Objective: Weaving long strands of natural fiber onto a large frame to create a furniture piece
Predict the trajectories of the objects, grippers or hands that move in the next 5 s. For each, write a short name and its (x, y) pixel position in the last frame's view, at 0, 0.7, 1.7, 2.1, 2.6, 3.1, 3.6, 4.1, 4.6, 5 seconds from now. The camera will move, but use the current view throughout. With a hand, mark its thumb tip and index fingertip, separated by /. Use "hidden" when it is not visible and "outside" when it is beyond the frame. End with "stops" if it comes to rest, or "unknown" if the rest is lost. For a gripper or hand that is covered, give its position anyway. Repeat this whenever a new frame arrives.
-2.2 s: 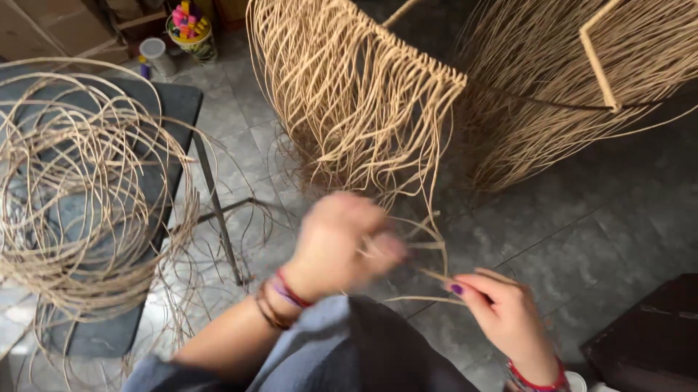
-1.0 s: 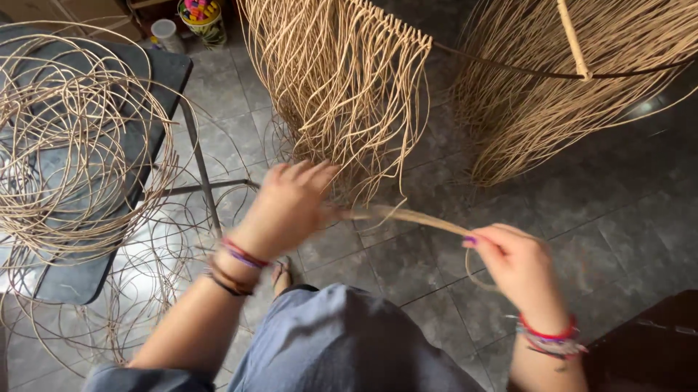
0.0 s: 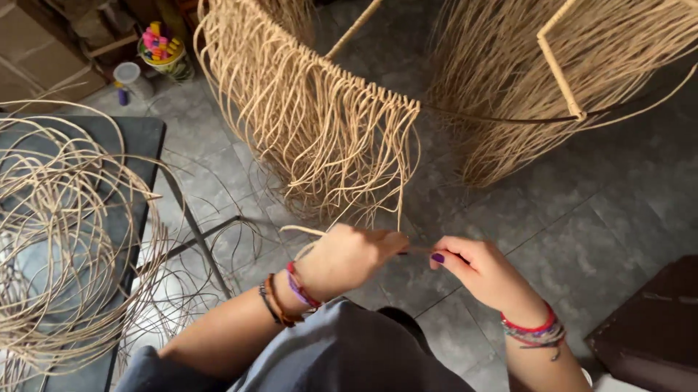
long tan fiber strand: (417, 250) (480, 172) (487, 136) (484, 173) (507, 174) (508, 167) (501, 154) (479, 150) (459, 146) (430, 141)
left hand: (396, 256)/(401, 247) (441, 197)/(443, 162) (509, 171)/(502, 175) (481, 125)/(479, 101) (488, 177)/(478, 157) (444, 134)/(451, 132) (437, 142)/(458, 123) (438, 136)/(455, 125) (386, 140)/(408, 122) (331, 149)/(320, 114)
right hand: (439, 258)/(436, 267) (527, 166)/(512, 164) (501, 180)/(478, 166) (499, 160)/(493, 155) (488, 170)/(480, 169) (481, 164)/(478, 166) (488, 165)/(484, 164) (473, 172)/(464, 169) (452, 163)/(436, 161) (431, 154)/(414, 148)

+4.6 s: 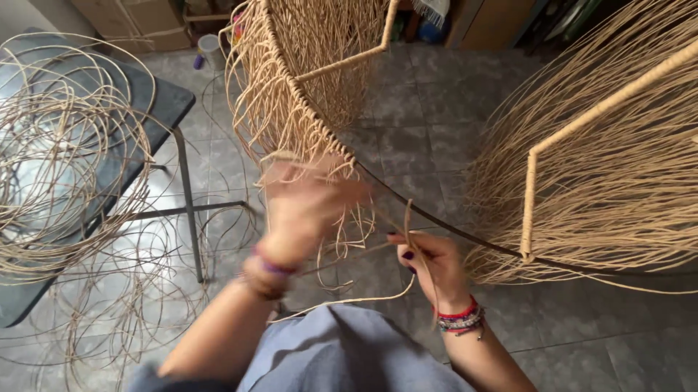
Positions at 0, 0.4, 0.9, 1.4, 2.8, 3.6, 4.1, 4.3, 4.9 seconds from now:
long tan fiber strand: (409, 234) (386, 216) (362, 191) (356, 197) (318, 158) (334, 171) hidden hidden hidden
metal hoop frame with fiber fringe: (340, 150) (340, 150) (340, 150) (340, 150) (265, 93) (315, 105) (316, 101) (309, 94) (298, 98)
left hand: (327, 199)/(355, 190) (285, 184)/(282, 147) (367, 129)/(355, 172) (356, 75)/(345, 112) (268, 126)/(268, 155) (306, 202)/(336, 195) (335, 116)/(332, 107) (324, 134)/(342, 103) (331, 142)/(328, 118)
right hand: (400, 247)/(390, 238) (381, 230)/(368, 217) (371, 220)/(378, 216) (354, 233)/(340, 234) (359, 180)/(366, 181) (403, 186)/(404, 186) (375, 163)/(382, 171) (371, 168)/(380, 176) (364, 170)/(371, 174)

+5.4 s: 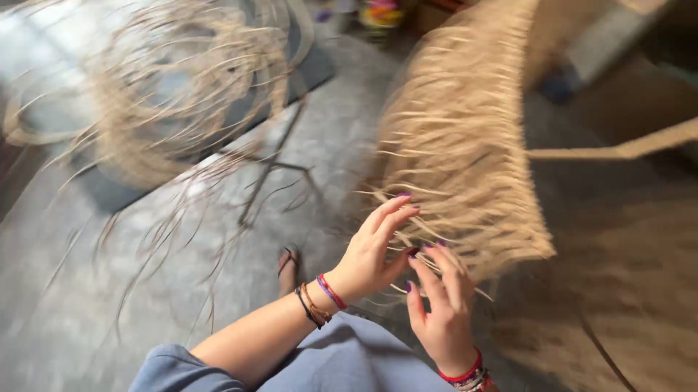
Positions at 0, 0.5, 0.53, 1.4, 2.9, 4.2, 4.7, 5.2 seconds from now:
long tan fiber strand: hidden hidden hidden hidden (138, 41) (225, 108) (261, 182) (281, 265)
left hand: (409, 247)/(415, 212) (187, 190)/(183, 162) (174, 184)/(170, 156) (57, 100)/(45, 80) (205, 143)/(206, 148) (188, 73)/(207, 89) (235, 135)/(242, 156) (279, 296)/(277, 316)
right hand: (413, 281)/(411, 259) (229, 211)/(217, 182) (218, 206)/(205, 177) (166, 134)/(152, 131) (169, 79)/(153, 83) (290, 190)/(280, 189) (292, 258)/(285, 252) (298, 349)/(297, 329)

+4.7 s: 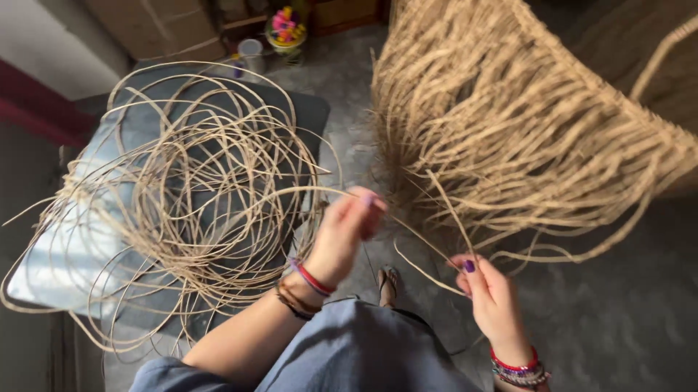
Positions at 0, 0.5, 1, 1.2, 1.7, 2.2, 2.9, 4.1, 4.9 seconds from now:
long tan fiber strand: (404, 225) (464, 274) (609, 351) (645, 365) outside outside outside outside outside
left hand: (373, 203)/(388, 214) (507, 293)/(513, 309) (601, 309)/(604, 324) (633, 311)/(636, 333) outside outside (673, 221)/(671, 210) outside outside
right hand: (468, 264)/(450, 265) (526, 325)/(507, 313) (641, 391)/(609, 374) outside outside/(683, 391) outside outside outside outside

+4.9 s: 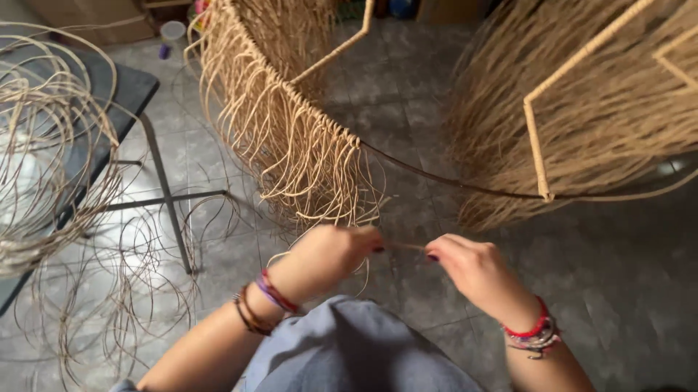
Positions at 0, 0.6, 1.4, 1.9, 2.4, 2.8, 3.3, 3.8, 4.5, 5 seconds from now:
long tan fiber strand: (406, 247) (376, 234) (399, 146) (449, 206) (447, 220) (442, 209) (433, 206) (418, 196) (401, 192) (389, 186)
left hand: (369, 253)/(376, 250) (334, 219)/(343, 221) (416, 194)/(415, 162) (441, 256)/(439, 251) (445, 185)/(444, 171) (368, 204)/(371, 209) (421, 172)/(424, 170) (284, 159)/(305, 138) (302, 163)/(301, 141) (240, 160)/(256, 122)
right hand: (437, 257)/(428, 256) (422, 262)/(412, 260) (438, 170)/(430, 157) (453, 252)/(441, 237) (458, 224)/(453, 220) (448, 224)/(444, 222) (430, 221)/(425, 221) (420, 221)/(415, 217) (402, 220)/(390, 216) (386, 208)/(369, 200)

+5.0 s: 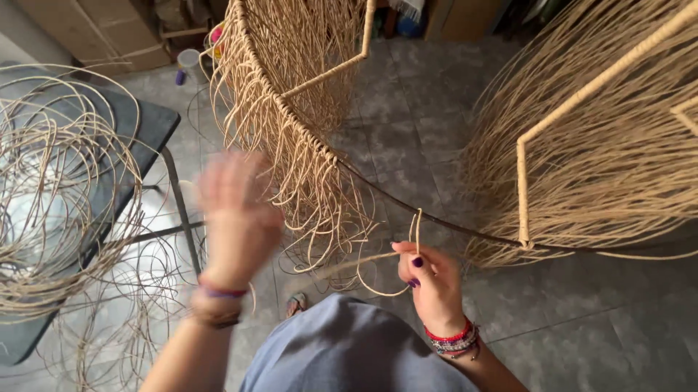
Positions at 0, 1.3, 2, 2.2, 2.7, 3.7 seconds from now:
long tan fiber strand: (417, 234) (384, 209) (380, 201) (365, 206) (337, 220) (324, 259)
metal hoop frame with fiber fringe: (325, 154) (325, 154) (325, 154) (325, 154) (306, 166) (332, 159)
left hand: (265, 213)/(281, 175) (382, 107)/(371, 140) (358, 131)/(370, 168) (314, 212)/(322, 249) (285, 222)/(284, 255) (318, 243)/(347, 215)
right hand: (415, 259)/(395, 248) (383, 248)/(368, 251) (382, 252)/(367, 248) (354, 263)/(353, 247) (365, 222)/(374, 221) (383, 233)/(396, 199)

